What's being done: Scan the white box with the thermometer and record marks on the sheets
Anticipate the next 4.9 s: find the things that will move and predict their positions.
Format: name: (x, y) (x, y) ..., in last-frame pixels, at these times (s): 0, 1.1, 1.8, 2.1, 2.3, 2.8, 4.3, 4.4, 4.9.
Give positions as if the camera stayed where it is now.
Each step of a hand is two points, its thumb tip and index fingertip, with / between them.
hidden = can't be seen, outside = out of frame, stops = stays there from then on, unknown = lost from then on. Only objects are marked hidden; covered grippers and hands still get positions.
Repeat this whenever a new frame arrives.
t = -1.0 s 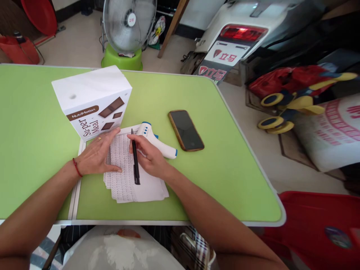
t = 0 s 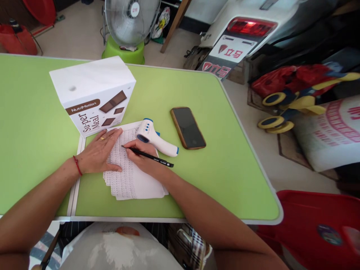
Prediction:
black pen: (147, 155) (150, 155) (149, 155) (151, 156) (151, 155) (150, 157) (151, 154) (152, 155) (155, 152)

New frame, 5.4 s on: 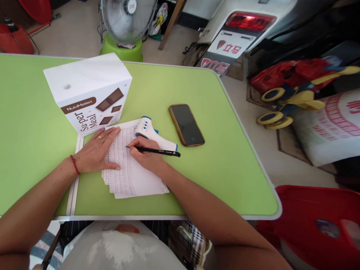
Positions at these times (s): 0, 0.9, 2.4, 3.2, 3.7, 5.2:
white NutriMotion box: (89, 94) (89, 94) (94, 95) (116, 112) stops
white and blue infrared thermometer: (155, 136) (155, 136) (143, 145) (132, 153) stops
black pen: (153, 151) (137, 166) (136, 183) stops
left hand: (121, 170)/(121, 129) (121, 170)/(121, 128) (97, 127)/(88, 114) (110, 133)/(104, 121) stops
right hand: (131, 148)/(129, 149) (126, 154)/(119, 152) (123, 165)/(127, 157) (117, 165)/(122, 164) stops

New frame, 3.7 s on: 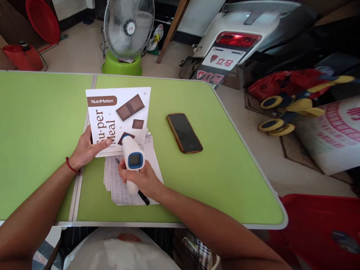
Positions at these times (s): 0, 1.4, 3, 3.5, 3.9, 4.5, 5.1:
white NutriMotion box: (118, 121) (118, 121) (92, 105) (95, 105) (98, 106) stops
white and blue infrared thermometer: (133, 159) (133, 160) (148, 139) (153, 143) stops
black pen: (137, 189) (137, 189) (137, 189) (137, 189) (134, 157) (146, 161) (144, 162)
left hand: (112, 141)/(107, 129) (112, 141)/(105, 130) (97, 132)/(80, 116) unknown
right hand: (119, 172)/(122, 172) (120, 172)/(123, 172) (146, 148)/(146, 140) (124, 170)/(125, 159) (136, 151)/(127, 140) (129, 152)/(125, 147) (126, 155)/(124, 154)

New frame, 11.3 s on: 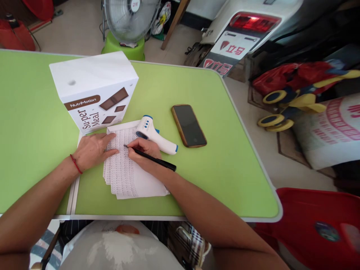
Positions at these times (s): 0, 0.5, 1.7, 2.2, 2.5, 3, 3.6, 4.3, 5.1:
white NutriMotion box: (95, 92) (95, 92) (95, 92) (95, 92) (95, 92) (95, 92) (95, 92) (95, 92) (104, 100)
white and blue infrared thermometer: (156, 135) (156, 135) (156, 135) (156, 135) (156, 135) (156, 135) (156, 135) (156, 135) (149, 132)
black pen: (150, 157) (148, 158) (147, 157) (147, 156) (147, 157) (148, 157) (150, 157) (135, 165) (137, 164)
left hand: (116, 150)/(113, 135) (116, 150)/(113, 136) (116, 150)/(113, 136) (116, 150)/(113, 136) (116, 150)/(113, 135) (115, 150)/(113, 136) (115, 150)/(113, 136) (112, 140)/(110, 131) unknown
right hand: (130, 150)/(128, 151) (129, 149)/(127, 148) (127, 152)/(125, 152) (127, 152)/(126, 152) (128, 151)/(127, 153) (129, 151)/(127, 152) (130, 152)/(130, 153) (127, 152)/(121, 153) (149, 141)/(152, 133)

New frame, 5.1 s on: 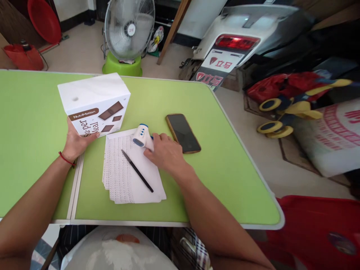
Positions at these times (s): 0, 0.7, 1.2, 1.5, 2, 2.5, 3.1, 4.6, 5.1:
white NutriMotion box: (104, 111) (112, 118) (116, 120) (116, 120) (116, 120) (116, 121) (115, 121) (106, 110) (98, 106)
white and blue infrared thermometer: (147, 140) (128, 154) (128, 157) (129, 157) (130, 158) (130, 159) (130, 158) (131, 147) (144, 137)
right hand: (148, 148)/(150, 140) (121, 170)/(124, 166) (118, 169)/(121, 166) (118, 169)/(122, 167) (119, 169)/(125, 170) (120, 168)/(126, 171) (120, 168)/(126, 171) (125, 162)/(126, 150) (142, 145)/(144, 135)

